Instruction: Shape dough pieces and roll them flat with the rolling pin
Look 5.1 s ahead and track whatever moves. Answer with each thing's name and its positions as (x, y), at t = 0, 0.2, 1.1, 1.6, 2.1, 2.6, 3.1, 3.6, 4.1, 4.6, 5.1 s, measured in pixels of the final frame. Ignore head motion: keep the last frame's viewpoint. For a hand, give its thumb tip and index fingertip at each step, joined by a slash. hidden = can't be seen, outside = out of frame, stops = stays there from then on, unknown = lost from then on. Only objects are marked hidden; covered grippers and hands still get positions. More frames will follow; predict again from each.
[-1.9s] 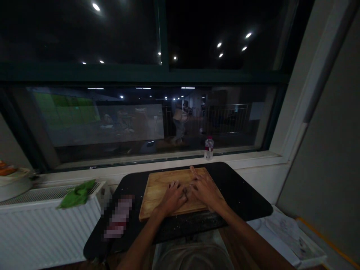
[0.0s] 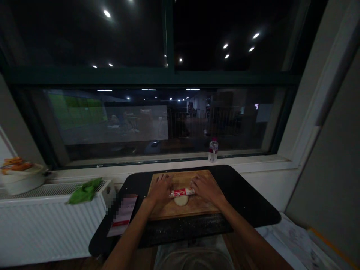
left hand: (167, 187)/(172, 177) (169, 186)/(174, 176) (169, 188)/(172, 182) (167, 192)/(171, 184) (167, 191)/(169, 185) (168, 184)/(170, 179) (168, 184)/(172, 177) (169, 185)/(174, 178) (168, 183)/(170, 177) (168, 179)/(167, 174) (167, 179)/(166, 175)
right hand: (192, 185)/(190, 185) (193, 186)/(192, 183) (192, 185)/(192, 177) (194, 189)/(194, 183) (194, 191)/(194, 183) (192, 184)/(192, 176) (192, 191)/(194, 184) (188, 200)/(189, 192) (192, 183)/(193, 179) (191, 176)/(191, 174) (192, 178)/(192, 173)

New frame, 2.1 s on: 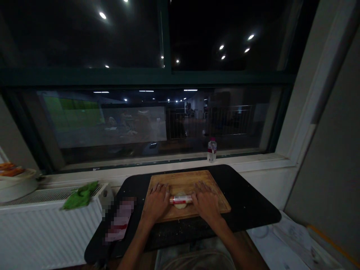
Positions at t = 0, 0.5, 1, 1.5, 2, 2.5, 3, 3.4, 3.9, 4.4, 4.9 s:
wooden rolling pin with red and white label: (182, 200) (181, 195) (180, 196) (179, 199) (180, 194) (181, 189) (180, 190) (181, 192) (181, 196) (182, 200) (183, 203)
left hand: (167, 193)/(169, 186) (167, 185)/(169, 180) (168, 185)/(172, 178) (168, 186)/(173, 179) (167, 184)/(170, 179) (167, 180)/(166, 175) (167, 180)/(165, 176) (167, 184)/(167, 180) (167, 190)/(168, 185) (166, 192)/(168, 189) (166, 193)/(169, 189)
right hand: (194, 192)/(193, 184) (192, 185)/(192, 177) (192, 191)/(194, 184) (188, 201)/(189, 193) (192, 184)/(193, 180) (191, 176)/(190, 175) (191, 178)/(191, 174) (194, 182)/(193, 179) (196, 187)/(195, 185) (197, 195)/(196, 189) (198, 203)/(197, 193)

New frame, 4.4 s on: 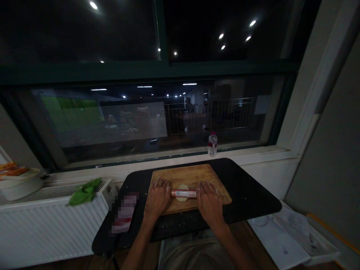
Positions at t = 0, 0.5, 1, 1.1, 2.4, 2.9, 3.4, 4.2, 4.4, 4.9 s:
wooden rolling pin with red and white label: (184, 194) (185, 196) (184, 193) (183, 191) (182, 186) (182, 187) (183, 188) (183, 189) (182, 189) (184, 193)
left hand: (168, 187)/(170, 183) (168, 187)/(171, 184) (168, 186)/(170, 183) (168, 185)/(170, 183) (170, 185)/(170, 181) (170, 186)/(169, 184) (169, 179)/(169, 183) (170, 187)/(170, 181) stops
right hand: (199, 188)/(198, 183) (200, 196)/(198, 186) (198, 185)/(197, 180) (197, 182)/(196, 178) (193, 172)/(192, 173) (195, 178)/(195, 180) (196, 179)/(196, 182) (196, 180)/(195, 181) (196, 181)/(195, 181) (197, 187)/(196, 184)

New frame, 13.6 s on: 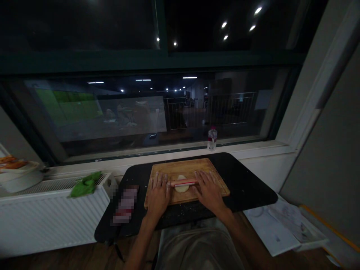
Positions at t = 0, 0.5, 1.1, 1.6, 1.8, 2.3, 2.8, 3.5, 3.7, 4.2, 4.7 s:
wooden rolling pin with red and white label: (183, 182) (189, 165) (188, 169) (187, 172) (186, 172) (184, 175) (188, 174) (184, 174) (185, 174) (186, 175) (191, 165)
left hand: (168, 184)/(169, 176) (185, 190)/(177, 184) (185, 188)/(183, 177) (183, 188)/(181, 177) (184, 188)/(181, 177) (181, 187)/(181, 176) (185, 188)/(182, 177) stops
right hand: (195, 185)/(194, 174) (198, 173)/(196, 169) (198, 175)/(196, 170) (194, 180)/(191, 177) (193, 182)/(189, 171) (188, 187)/(182, 174) (193, 184)/(191, 177) (189, 182)/(187, 173) (189, 184)/(186, 174) (189, 181)/(186, 172) (194, 171)/(194, 168)

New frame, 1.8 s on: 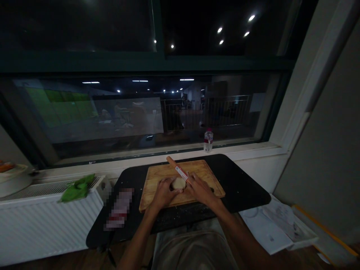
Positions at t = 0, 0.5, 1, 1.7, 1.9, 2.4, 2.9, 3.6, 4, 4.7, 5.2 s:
wooden rolling pin with red and white label: (182, 173) (180, 177) (184, 175) (180, 175) (181, 175) (182, 176) (187, 166) (179, 173) (177, 182) (177, 183) (177, 185)
left hand: (179, 189)/(177, 178) (177, 189)/(177, 177) (180, 189)/(178, 178) (181, 189)/(178, 178) (180, 189)/(178, 177) (183, 190)/(179, 176) (183, 189)/(178, 176) (183, 188)/(182, 177) (167, 171)/(169, 170) (165, 183)/(168, 175) (164, 184)/(167, 177)
right hand: (189, 184)/(185, 172) (184, 189)/(178, 176) (189, 186)/(187, 178) (185, 184)/(183, 175) (184, 186)/(181, 175) (185, 182)/(182, 173) (190, 173)/(190, 170) (185, 177)/(183, 173) (184, 183)/(181, 179) (188, 173)/(187, 175) (190, 177)/(189, 179)

